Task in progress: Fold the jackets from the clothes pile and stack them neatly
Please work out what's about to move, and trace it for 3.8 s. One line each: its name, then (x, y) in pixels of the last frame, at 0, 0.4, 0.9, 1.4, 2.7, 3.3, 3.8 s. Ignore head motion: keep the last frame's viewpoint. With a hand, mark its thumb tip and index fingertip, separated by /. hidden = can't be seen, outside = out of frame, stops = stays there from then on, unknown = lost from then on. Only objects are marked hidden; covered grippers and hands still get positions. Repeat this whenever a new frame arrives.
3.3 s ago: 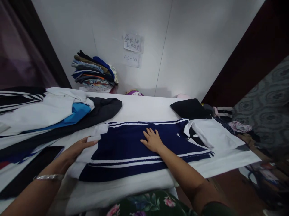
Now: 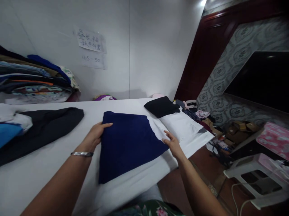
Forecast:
navy jacket with white trim: (130, 143) (120, 152) (124, 151) stops
left hand: (114, 126)/(113, 123) (100, 135)/(89, 132) (116, 144)/(111, 137) (116, 144)/(111, 137) (116, 145)/(112, 138) (100, 143)/(96, 138) (100, 157)/(89, 152)
right hand: (163, 139)/(163, 131) (148, 143)/(149, 131) (133, 129)/(139, 124) (131, 127)/(137, 121) (132, 129)/(133, 121) (138, 134)/(139, 128) (151, 150)/(152, 142)

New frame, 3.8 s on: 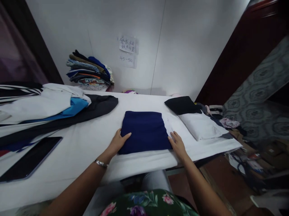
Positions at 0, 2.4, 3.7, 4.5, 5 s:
navy jacket with white trim: (145, 132) (142, 135) (186, 113) (208, 121) (207, 119)
left hand: (130, 131)/(122, 127) (123, 133)/(127, 136) (166, 109)/(167, 110) (175, 129)/(172, 132) (172, 133)/(170, 134)
right hand: (169, 138)/(169, 133) (171, 134)/(169, 134) (215, 111)/(213, 108) (216, 130)/(218, 131) (217, 133)/(226, 132)

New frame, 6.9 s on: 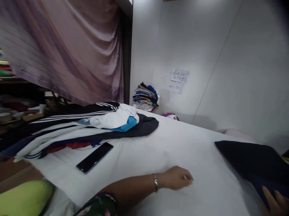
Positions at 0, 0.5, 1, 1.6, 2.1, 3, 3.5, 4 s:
black zip jacket with white stripes: (75, 115) (75, 115) (75, 115) (75, 115) (75, 115) (75, 115) (64, 116) hidden
white jacket with snap buttons: (113, 119) (113, 119) (106, 119) (111, 118) (111, 116) (117, 122) (113, 119) (113, 119)
left hand: (196, 192)/(199, 191) (125, 128)/(127, 127) (124, 116)/(120, 115) (120, 116)/(120, 117) (122, 107)/(122, 109) (119, 109)/(119, 111) (99, 111)/(97, 112) unknown

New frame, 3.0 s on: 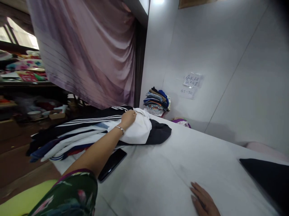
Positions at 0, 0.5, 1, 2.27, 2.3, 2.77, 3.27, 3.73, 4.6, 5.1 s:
black zip jacket with white stripes: (88, 119) (88, 120) hidden (194, 182) (195, 182) (206, 193) (214, 205) (206, 201) outside outside
left hand: (136, 115)/(135, 117) (117, 116)/(114, 117) unknown

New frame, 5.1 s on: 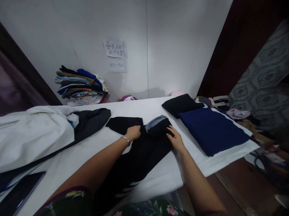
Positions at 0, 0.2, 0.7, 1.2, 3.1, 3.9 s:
black zip jacket with white stripes: (138, 154) (135, 153) (123, 158) (129, 156) hidden (137, 153)
left hand: (140, 132)/(140, 129) (118, 123)/(119, 122) (94, 138)/(91, 141) (131, 127)/(130, 124) unknown
right hand: (167, 134)/(166, 127) (176, 129)/(174, 125) (180, 127)/(177, 126) (185, 140)/(187, 131) unknown

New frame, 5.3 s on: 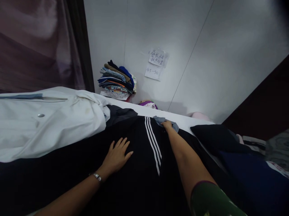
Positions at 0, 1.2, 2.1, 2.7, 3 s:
black zip jacket with white stripes: (156, 177) (156, 178) (160, 188) (159, 186) (163, 192)
left hand: (131, 152)/(130, 142) (131, 149)/(130, 139) outside outside outside

